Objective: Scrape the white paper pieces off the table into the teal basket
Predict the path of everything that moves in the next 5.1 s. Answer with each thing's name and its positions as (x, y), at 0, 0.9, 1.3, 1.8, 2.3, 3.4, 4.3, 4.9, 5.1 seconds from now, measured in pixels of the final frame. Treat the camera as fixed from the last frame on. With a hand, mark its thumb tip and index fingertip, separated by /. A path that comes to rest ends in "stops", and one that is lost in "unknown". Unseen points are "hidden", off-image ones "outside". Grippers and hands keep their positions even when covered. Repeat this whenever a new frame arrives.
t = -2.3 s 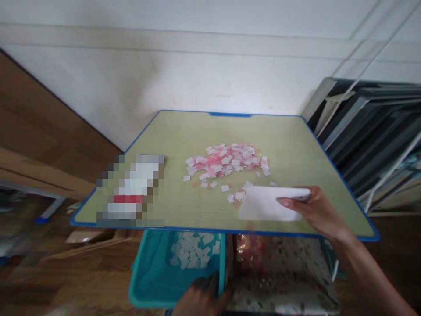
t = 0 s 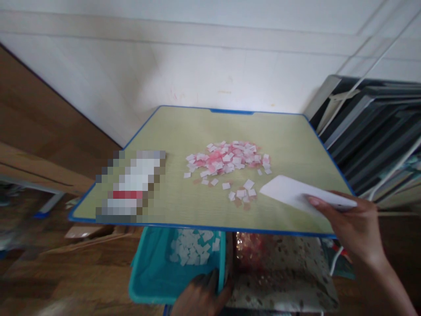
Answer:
white plastic scraper: (301, 195) (313, 193) (306, 195) (310, 201) (319, 193) (297, 198) (277, 198) (282, 193) (282, 197)
right hand: (310, 200)/(311, 199) (321, 196)/(324, 195) (315, 202)/(314, 195) (318, 205)/(319, 204) (327, 200)/(330, 197) (303, 201)/(304, 202) (284, 200)/(283, 202) (290, 197)/(287, 193) (290, 200)/(287, 195)

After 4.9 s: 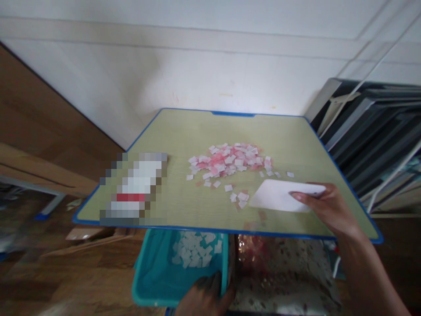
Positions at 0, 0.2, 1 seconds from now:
white plastic scraper: (284, 195) (284, 199) (311, 206)
right hand: (292, 198)/(289, 195) (293, 201)/(289, 197) (317, 209)/(315, 205)

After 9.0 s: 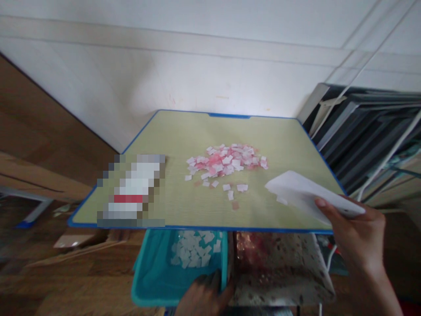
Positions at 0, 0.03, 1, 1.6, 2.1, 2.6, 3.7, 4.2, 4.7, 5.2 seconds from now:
white plastic scraper: (309, 193) (303, 194) (284, 191) (291, 193) (291, 194) (293, 201) (301, 203) (300, 201) (279, 191) (292, 198)
small bunch of white paper pieces: (241, 189) (241, 189) (242, 189) (244, 191) (251, 191) (250, 195) (263, 190) (265, 186) hidden hidden
right hand: (314, 201)/(316, 198) (309, 201)/(310, 198) (290, 194)/(291, 196) (297, 199)/(296, 198) (295, 201)/(294, 199) (301, 207)/(299, 205) (311, 207)/(310, 206) (306, 206)/(305, 205) (285, 195)/(282, 193) (299, 204)/(297, 203)

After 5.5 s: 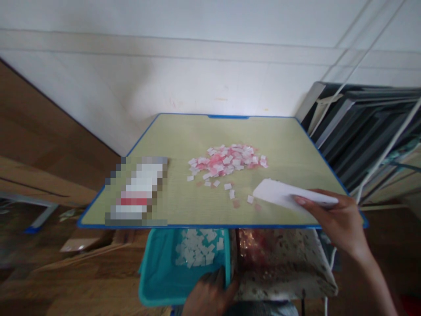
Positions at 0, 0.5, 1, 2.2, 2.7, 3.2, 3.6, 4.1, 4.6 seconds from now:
white plastic scraper: (291, 195) (285, 189) (291, 201) (290, 190) (293, 190) (286, 191) (289, 185) (296, 189) (288, 193)
small bunch of white paper pieces: hidden hidden (276, 185) hidden hidden hidden (277, 193) (278, 194) (277, 189)
right hand: (299, 200)/(297, 199) (290, 193)/(288, 192) (295, 200)/(295, 202) (297, 194)/(297, 194) (298, 193)/(297, 193) (290, 196)/(289, 194) (294, 190)/(292, 190) (303, 195)/(304, 193) unknown

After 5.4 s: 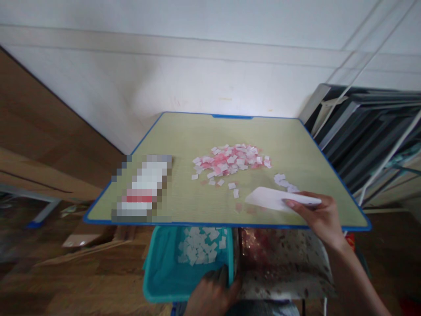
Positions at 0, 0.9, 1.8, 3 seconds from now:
white plastic scraper: (280, 199) (285, 190) (277, 194) (280, 197)
right hand: (286, 201)/(285, 201) (287, 193)/(284, 191) (282, 197)/(279, 195) (284, 200)/(281, 200)

